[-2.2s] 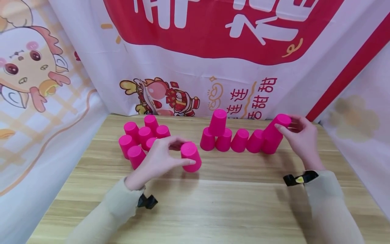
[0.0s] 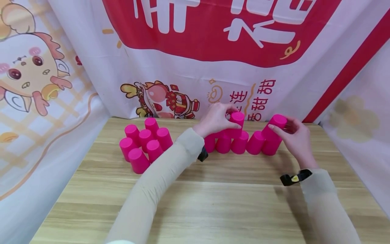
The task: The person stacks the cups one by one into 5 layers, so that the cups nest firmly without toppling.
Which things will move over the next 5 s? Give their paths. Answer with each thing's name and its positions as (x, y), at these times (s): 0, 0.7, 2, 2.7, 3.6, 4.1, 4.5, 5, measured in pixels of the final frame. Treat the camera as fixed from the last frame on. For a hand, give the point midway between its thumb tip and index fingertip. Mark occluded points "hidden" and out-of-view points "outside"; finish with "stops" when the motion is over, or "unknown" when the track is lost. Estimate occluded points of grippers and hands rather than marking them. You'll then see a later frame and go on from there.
pink plastic cup: (127, 148) (127, 148) (127, 148) (127, 148) (127, 148) (129, 148) (135, 148) (136, 148)
left hand: (237, 119) (228, 104) (153, 144) (139, 145) (124, 138) (126, 142) (133, 144) (133, 145)
right hand: (274, 120) (286, 110) (202, 157) (183, 158) (169, 148) (159, 147) (156, 145) (151, 145)

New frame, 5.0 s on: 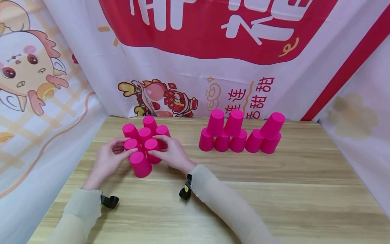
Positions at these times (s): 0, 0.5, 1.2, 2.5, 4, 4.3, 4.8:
pink plastic cup: (154, 150) (154, 150) (166, 154) (191, 157) (221, 150) (229, 149) (251, 130)
right hand: (149, 144) (149, 144) (162, 147) (188, 149) (219, 141) (228, 140) (255, 122)

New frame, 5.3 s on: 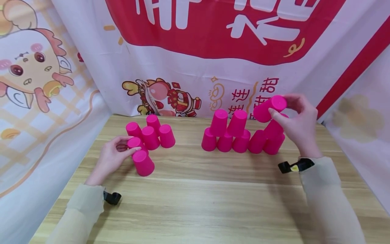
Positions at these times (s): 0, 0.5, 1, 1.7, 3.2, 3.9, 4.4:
pink plastic cup: (269, 109) (259, 118) (256, 124) stops
pink plastic cup: (143, 163) (143, 163) (143, 163) (143, 163) (142, 163) (143, 164) (171, 155)
right hand: (273, 101) (260, 109) (257, 115) (259, 108) (142, 156) (136, 157) (164, 149)

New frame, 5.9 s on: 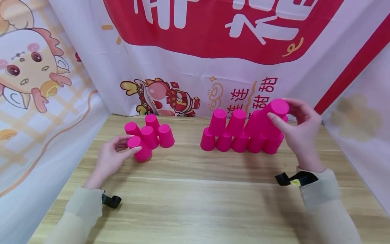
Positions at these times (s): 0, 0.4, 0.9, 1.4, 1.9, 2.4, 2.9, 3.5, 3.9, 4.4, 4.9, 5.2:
pink plastic cup: (271, 115) (282, 103) (276, 104) stops
pink plastic cup: (140, 149) (153, 143) (177, 139) (205, 132) (219, 114) (228, 97) (231, 102) stops
left hand: (135, 141) (148, 138) (171, 133) (201, 125) (215, 107) (226, 89) (234, 92) (221, 95) (183, 110) (153, 124) (148, 127) (148, 129)
right hand: (274, 104) (284, 92) (277, 93) (276, 96) (274, 98) (275, 98) (275, 98) (287, 92) (250, 110) (199, 143) (181, 142) (173, 135)

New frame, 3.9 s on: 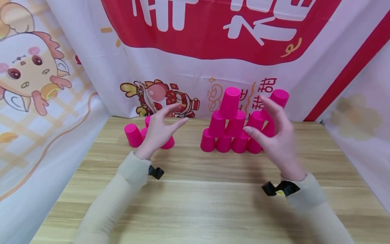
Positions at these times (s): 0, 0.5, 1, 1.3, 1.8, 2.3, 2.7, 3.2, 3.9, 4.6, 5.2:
pink plastic cup: (168, 142) (168, 142) (168, 142) (168, 142) (167, 137) (165, 142) (168, 144) (175, 149) (188, 157) (209, 147) (249, 119)
left hand: (182, 111) (153, 125) (148, 129) stops
right hand: (249, 110) (198, 144) (180, 143) (173, 136) (162, 131) (160, 132) (161, 133) (170, 140) (185, 150) (210, 139) (257, 110)

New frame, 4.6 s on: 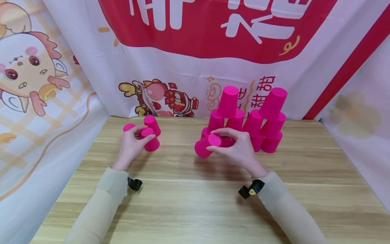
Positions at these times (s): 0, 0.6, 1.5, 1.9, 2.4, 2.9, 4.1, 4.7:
pink plastic cup: (207, 146) (246, 118) (258, 87) (250, 98) (250, 101) stops
pink plastic cup: (150, 139) (150, 139) (150, 139) (150, 139) (150, 139) (160, 139) (225, 73) (246, 72)
left hand: (148, 130) (148, 130) (147, 131) (147, 131) (147, 131) (159, 134) (225, 69) (246, 68)
right hand: (209, 138) (255, 109) (259, 74) (248, 87) (246, 91) (248, 91) (252, 92) (255, 91)

